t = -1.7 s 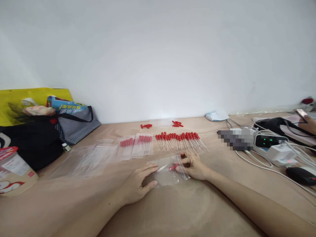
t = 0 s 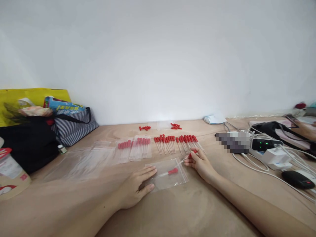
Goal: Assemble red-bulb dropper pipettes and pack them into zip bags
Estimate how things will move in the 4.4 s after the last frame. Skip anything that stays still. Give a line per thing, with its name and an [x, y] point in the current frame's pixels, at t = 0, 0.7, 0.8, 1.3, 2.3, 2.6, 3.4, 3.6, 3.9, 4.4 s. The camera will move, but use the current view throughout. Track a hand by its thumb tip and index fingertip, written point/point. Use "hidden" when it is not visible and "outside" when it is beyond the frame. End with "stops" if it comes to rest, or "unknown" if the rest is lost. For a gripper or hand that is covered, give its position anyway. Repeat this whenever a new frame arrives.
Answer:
red-bulb dropper pipette: [188, 157] [168, 171] [167, 171] [167, 171] [167, 171] [167, 171] hidden hidden hidden hidden
red-bulb dropper pipette: hidden hidden hidden hidden [186, 156] [177, 163] [168, 170] stops
red-bulb dropper pipette: hidden hidden hidden hidden [176, 144] [176, 144] [183, 144] [185, 144] [187, 144] [183, 158]
right hand: [190, 151]/[191, 150] [176, 166]/[177, 172] [180, 159]/[180, 164] [177, 144]/[176, 140] [188, 151]/[190, 150] [180, 160]/[181, 159] [176, 143]/[176, 140] [175, 143]/[174, 138] [186, 140]/[187, 132] [185, 152]/[189, 151]

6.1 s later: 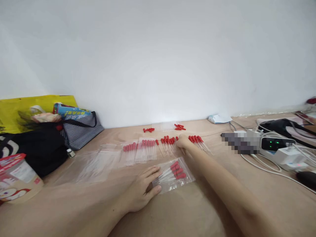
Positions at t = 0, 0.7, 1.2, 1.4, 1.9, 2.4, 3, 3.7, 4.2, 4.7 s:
clear zip bag: [173, 175] [174, 175] [174, 175] [174, 175] [173, 174] [173, 174] [173, 174] [171, 175] [165, 177] [131, 152]
red-bulb dropper pipette: hidden [199, 158] [199, 158] [200, 157] [196, 161] [182, 169] hidden hidden hidden hidden

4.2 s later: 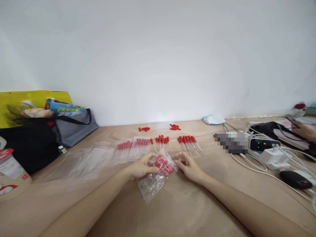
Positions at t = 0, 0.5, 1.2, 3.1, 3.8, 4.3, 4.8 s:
clear zip bag: [156, 174] [124, 150] stops
clear zip bag: hidden hidden hidden [163, 179] [165, 176] [166, 174] [167, 173]
red-bulb dropper pipette: hidden hidden hidden [172, 140] [186, 157] [172, 167] [166, 170]
left hand: [161, 170]/[159, 160] [126, 145]/[117, 139] unknown
right hand: [174, 162]/[176, 159] [174, 164]/[176, 158] [174, 167]/[175, 160] [169, 139]/[170, 133] [188, 151]/[191, 149] [179, 168]/[179, 166] [175, 170]/[177, 173]

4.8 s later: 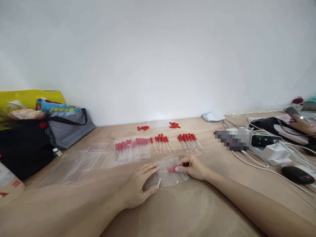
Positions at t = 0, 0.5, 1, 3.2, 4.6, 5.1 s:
right hand: [176, 170]/[178, 173] [170, 142]/[170, 140] unknown

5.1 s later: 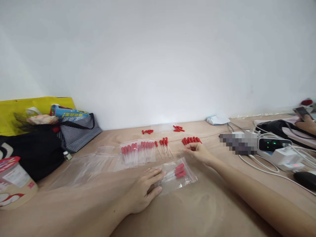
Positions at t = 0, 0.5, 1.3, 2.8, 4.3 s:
red-bulb dropper pipette: hidden hidden [202, 156] [174, 170] [175, 171]

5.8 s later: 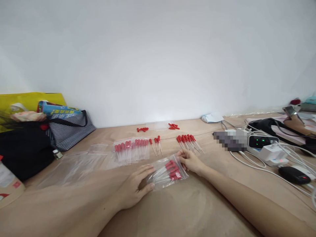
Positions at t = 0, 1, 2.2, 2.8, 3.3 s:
clear zip bag: [167, 172] [122, 160] stops
left hand: [152, 184]/[157, 170] [122, 148]/[116, 142] unknown
right hand: [174, 157]/[178, 158] [172, 161]/[172, 158] [173, 164]/[171, 163] [152, 143]/[158, 137] [162, 145]/[160, 141]

